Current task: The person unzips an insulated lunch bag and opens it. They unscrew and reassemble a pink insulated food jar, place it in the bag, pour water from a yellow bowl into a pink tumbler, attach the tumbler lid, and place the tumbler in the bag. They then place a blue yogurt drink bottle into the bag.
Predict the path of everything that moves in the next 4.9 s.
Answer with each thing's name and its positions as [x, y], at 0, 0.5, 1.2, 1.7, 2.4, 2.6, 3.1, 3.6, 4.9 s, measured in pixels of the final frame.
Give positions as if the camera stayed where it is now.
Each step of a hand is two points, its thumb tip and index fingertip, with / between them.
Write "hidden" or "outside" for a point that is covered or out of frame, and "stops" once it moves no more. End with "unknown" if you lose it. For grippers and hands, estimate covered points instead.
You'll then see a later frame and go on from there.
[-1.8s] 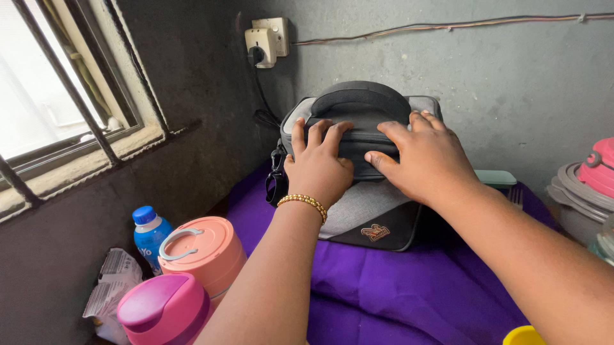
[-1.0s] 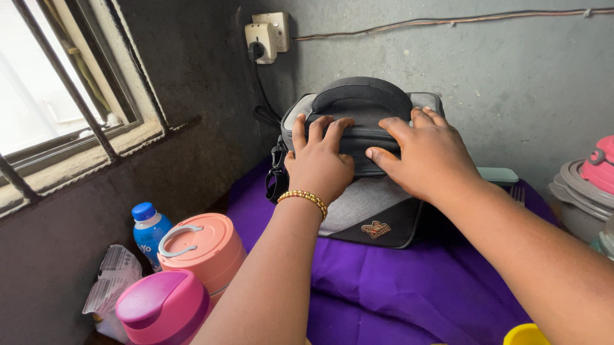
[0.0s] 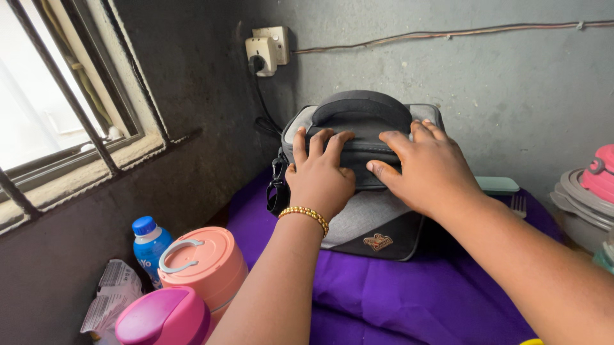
black and gray insulated lunch bag: [362, 190] [362, 190] [362, 190] [362, 190] [362, 190] [362, 190] [362, 190] [362, 190] [368, 176]
left hand: [343, 174]/[350, 135] [342, 174]/[349, 136] [342, 175]/[349, 136] [341, 174]/[349, 137] [342, 175]/[349, 137] [342, 176]/[349, 137] [342, 174]/[349, 137] [342, 175]/[348, 136] [383, 146]/[388, 133]
right hand: [372, 168]/[386, 131] [372, 169]/[387, 133] [372, 168]/[387, 133] [372, 169]/[387, 134] [373, 168]/[387, 134] [373, 168]/[387, 134] [373, 168]/[387, 135] [373, 168]/[388, 135] [442, 102]/[428, 102]

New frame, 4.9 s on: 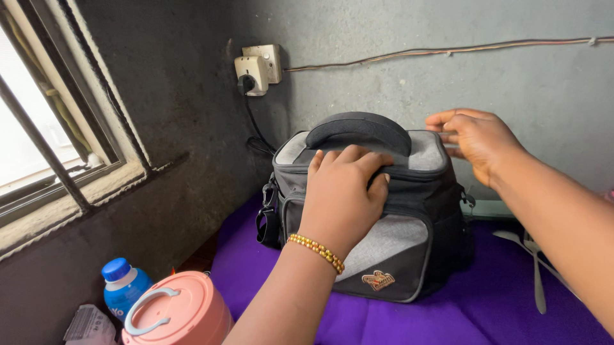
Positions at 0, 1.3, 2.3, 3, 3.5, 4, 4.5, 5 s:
black and gray insulated lunch bag: [369, 213] [368, 213] [357, 220] [360, 218] [363, 212] [367, 196] [375, 196] [372, 196]
left hand: [386, 178]/[390, 163] [399, 181]/[385, 168] [399, 197]/[391, 186] [277, 177]/[274, 171] [264, 152]/[266, 150] [287, 136]/[284, 134] [298, 149]/[283, 134] [295, 155]/[287, 142]
right hand: [446, 123]/[430, 122] [455, 189]/[464, 186] [423, 196]/[407, 165] [406, 184]/[407, 170] [413, 107]/[408, 98] [403, 34]/[397, 36] [401, 26]/[402, 29] [383, 45]/[367, 24]

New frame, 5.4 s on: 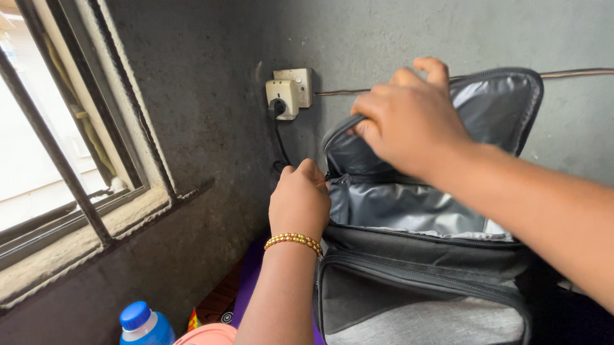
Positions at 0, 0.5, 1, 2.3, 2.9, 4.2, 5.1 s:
black and gray insulated lunch bag: [427, 259] [423, 263] [431, 278] outside stops
salmon pink jar lid with gray handle: [206, 336] [206, 336] [206, 336] [206, 336] [206, 336] outside [323, 327]
left hand: [325, 188]/[317, 186] [314, 202]/[308, 200] [309, 196]/[303, 193] outside outside outside outside
right hand: [356, 123]/[358, 117] [369, 98]/[378, 90] [382, 220]/[377, 203] outside/[326, 321] outside outside [320, 335]/[289, 308]

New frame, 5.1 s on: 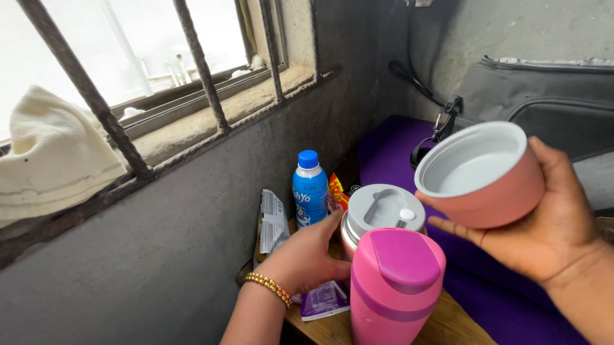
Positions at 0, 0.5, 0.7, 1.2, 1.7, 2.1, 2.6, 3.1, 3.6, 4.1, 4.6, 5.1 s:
salmon pink food jar: [357, 249] [367, 235] [392, 214] [529, 120] outside outside [583, 165] [580, 163] outside outside outside outside
salmon pink jar lid with gray handle: [480, 175] [484, 182] [518, 141] outside hidden hidden hidden hidden outside outside stops
gray inner jar stopper: [386, 211] [389, 198] [397, 161] outside outside outside outside outside outside outside outside outside
left hand: [359, 274]/[344, 208] [364, 254]/[362, 203] [375, 232]/[365, 172] outside/[477, 10] outside outside outside/[613, 66] outside/[613, 65] unknown
right hand: [531, 142]/[464, 147] [538, 160]/[473, 143] [582, 116]/[500, 96] outside outside outside outside outside outside outside outside unknown

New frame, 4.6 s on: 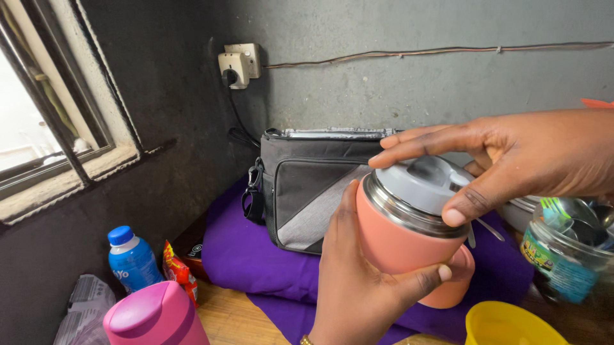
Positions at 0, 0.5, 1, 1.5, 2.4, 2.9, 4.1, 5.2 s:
salmon pink food jar: [403, 235] [390, 223] [390, 221] [377, 220] [371, 195] [361, 203] [345, 233] [365, 188]
salmon pink jar lid with gray handle: [451, 280] [451, 280] [451, 280] [451, 280] [451, 280] [451, 280] [432, 256] [400, 121]
gray inner jar stopper: [422, 182] [411, 169] [408, 169] [393, 168] [399, 119] [392, 128] [379, 170] hidden
left hand: [447, 273]/[367, 180] [437, 258]/[342, 169] [430, 252]/[355, 167] [421, 248]/[347, 166] [282, 194]/[283, 186] [284, 221]/[296, 189] [269, 229]/[312, 210] [298, 185]/[339, 172]
right hand: [432, 220]/[383, 164] [430, 203]/[377, 138] [409, 194]/[383, 142] [414, 206]/[358, 140] [378, 124]/[367, 114] [378, 113]/[358, 111] [406, 293]/[401, 218] [379, 101]/[383, 89]

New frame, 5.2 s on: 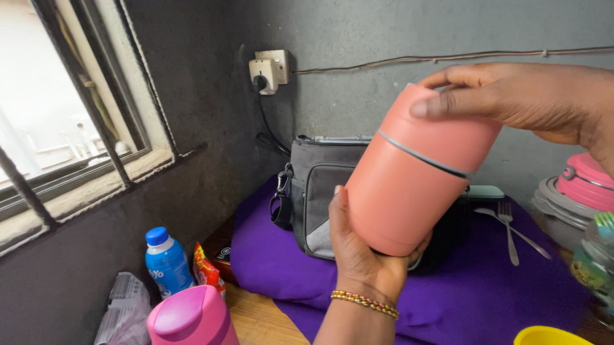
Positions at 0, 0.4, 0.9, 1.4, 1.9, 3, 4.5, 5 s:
black and gray insulated lunch bag: [328, 192] [328, 192] [328, 192] [328, 192] [328, 192] [328, 192] [353, 195] [347, 184]
salmon pink food jar: [403, 196] [396, 191] [382, 201] [380, 201] [372, 204] [366, 204] [341, 111] [345, 150]
salmon pink jar lid with gray handle: [443, 129] [429, 110] [421, 120] [432, 128] [422, 130] [423, 145] [342, 67] [323, 118]
left hand: [334, 191]/[375, 179] [324, 187]/[368, 173] [308, 189]/[355, 177] [301, 188]/[347, 177] [296, 188]/[344, 179] [292, 190]/[335, 179] [302, 175]/[307, 145] [309, 173]/[312, 148]
right hand: [425, 109]/[423, 95] [443, 115]/[408, 75] [429, 128]/[403, 90] [419, 104]/[406, 91] [428, 123]/[399, 69] [412, 118]/[410, 99] [356, 103]/[374, 30] [323, 138]/[337, 114]

